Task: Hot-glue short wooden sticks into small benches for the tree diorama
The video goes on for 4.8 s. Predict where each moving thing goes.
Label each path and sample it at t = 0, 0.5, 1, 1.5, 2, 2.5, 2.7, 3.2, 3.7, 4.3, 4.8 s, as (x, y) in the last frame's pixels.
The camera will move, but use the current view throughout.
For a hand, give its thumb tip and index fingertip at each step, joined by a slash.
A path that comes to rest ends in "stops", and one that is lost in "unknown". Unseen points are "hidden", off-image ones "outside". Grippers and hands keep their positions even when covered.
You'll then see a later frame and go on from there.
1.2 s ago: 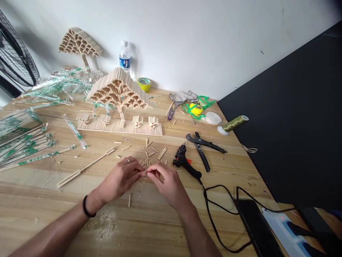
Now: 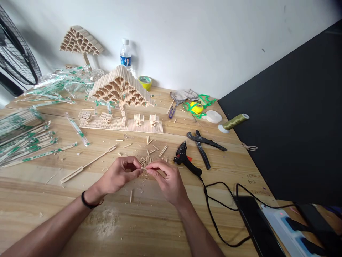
short wooden stick: (144, 169) (144, 170) (145, 168) (145, 168) (142, 171) (147, 170) (146, 167) (161, 158) (148, 165) (143, 170) (145, 169)
left hand: (145, 171)/(140, 174) (143, 172)/(139, 177) (144, 168)/(145, 169) (142, 167)/(144, 170) (141, 171)/(136, 177) (139, 166)/(137, 172) (143, 166)/(143, 171) (139, 161)/(129, 173) (147, 174)/(151, 165) (142, 168)/(142, 175) (143, 171)/(142, 177)
right hand: (149, 167)/(145, 170) (149, 168)/(144, 171) (146, 171)/(144, 170) (146, 171)/(145, 169) (144, 172)/(145, 175) (149, 167)/(146, 176) (148, 166)/(147, 173) (158, 160)/(160, 162) (148, 168)/(149, 171) (142, 172)/(145, 174) (140, 175)/(144, 175)

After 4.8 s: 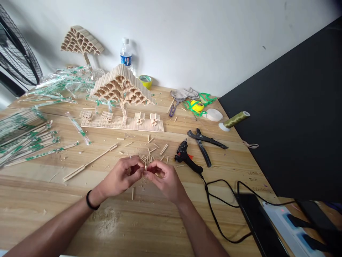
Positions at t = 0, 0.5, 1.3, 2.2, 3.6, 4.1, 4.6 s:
short wooden stick: (146, 167) (146, 168) (146, 171) (146, 175) (145, 174) (145, 173) (143, 170)
left hand: (144, 168)/(144, 175) (145, 166)/(145, 170) (146, 173)/(142, 176) (147, 178)/(143, 178) (151, 175)/(141, 176) (149, 172)/(141, 175) (147, 172)/(142, 172)
right hand: (142, 172)/(145, 173) (142, 172)/(145, 174) (139, 176)/(143, 177) (141, 181)/(145, 183) (144, 173)/(144, 177) (144, 172)/(144, 175) (141, 176)/(143, 168)

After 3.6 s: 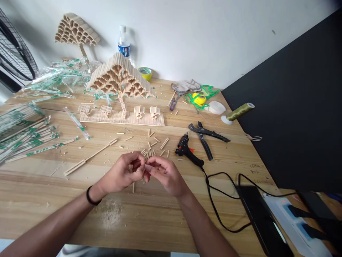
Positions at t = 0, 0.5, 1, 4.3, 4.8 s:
short wooden stick: (145, 168) (145, 167) (143, 164) hidden (74, 191)
right hand: (144, 167)/(144, 171) (144, 166)/(144, 169) (141, 170)/(143, 163) unknown

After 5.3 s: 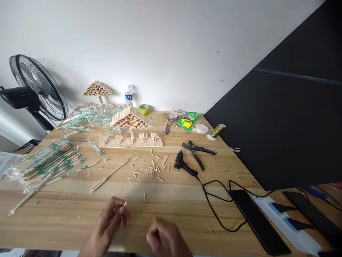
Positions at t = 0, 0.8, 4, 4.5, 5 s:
short wooden stick: (125, 204) (139, 196) (135, 195) (131, 191) (135, 193)
left hand: (122, 207)/(125, 209) (137, 193)/(139, 195) (138, 194)/(136, 198) (134, 190)/(134, 194) (134, 189)/(134, 192)

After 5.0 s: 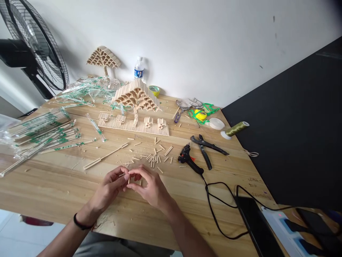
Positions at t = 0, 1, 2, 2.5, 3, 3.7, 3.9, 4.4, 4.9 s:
short wooden stick: (129, 179) (127, 181) (133, 174) (129, 178) (128, 183) (131, 206) (129, 187) (133, 176) (132, 178)
left hand: (129, 175)/(128, 177) (128, 177)/(127, 179) (125, 175)/(121, 182) (126, 173)/(127, 179) (127, 175)/(125, 180) (126, 171)/(128, 176) (126, 172)/(129, 178) stops
right hand: (127, 185)/(127, 177) (125, 190)/(125, 177) (131, 182)/(130, 169) (128, 186)/(126, 173) (127, 183)/(127, 181) (131, 201)/(130, 206) (131, 187)/(129, 189) (135, 175)/(134, 177) (134, 179)/(137, 186)

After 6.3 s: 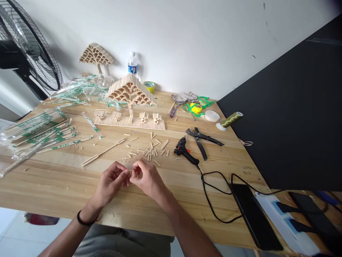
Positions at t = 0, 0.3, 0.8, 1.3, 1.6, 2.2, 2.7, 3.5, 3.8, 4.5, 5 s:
short wooden stick: (130, 171) (128, 169) (127, 167) (131, 139) (132, 139) (133, 143) (134, 143) (146, 159) (147, 160) (145, 161) (138, 151)
black hot glue gun: (182, 148) (182, 148) (182, 148) (182, 148) (182, 148) (182, 146) (170, 145) (160, 150) (160, 151) (158, 154) (167, 155)
left hand: (130, 170)/(127, 174) (127, 167)/(124, 172) (124, 165)/(124, 166) (131, 143)/(133, 137) (131, 144)/(134, 136) (132, 146)/(136, 140) (134, 148)/(135, 142) (144, 164)/(148, 156) (144, 165)/(148, 157) (144, 166)/(144, 160) (138, 155)/(136, 150)
right hand: (134, 171)/(135, 174) (138, 171)/(139, 170) (141, 160)/(145, 170) (161, 144)/(159, 157) (181, 139)/(177, 141) (183, 154)/(182, 146) (166, 152)/(167, 149) (148, 156)/(150, 159) (148, 157)/(150, 160) (146, 158)/(148, 163) (155, 158)/(160, 163)

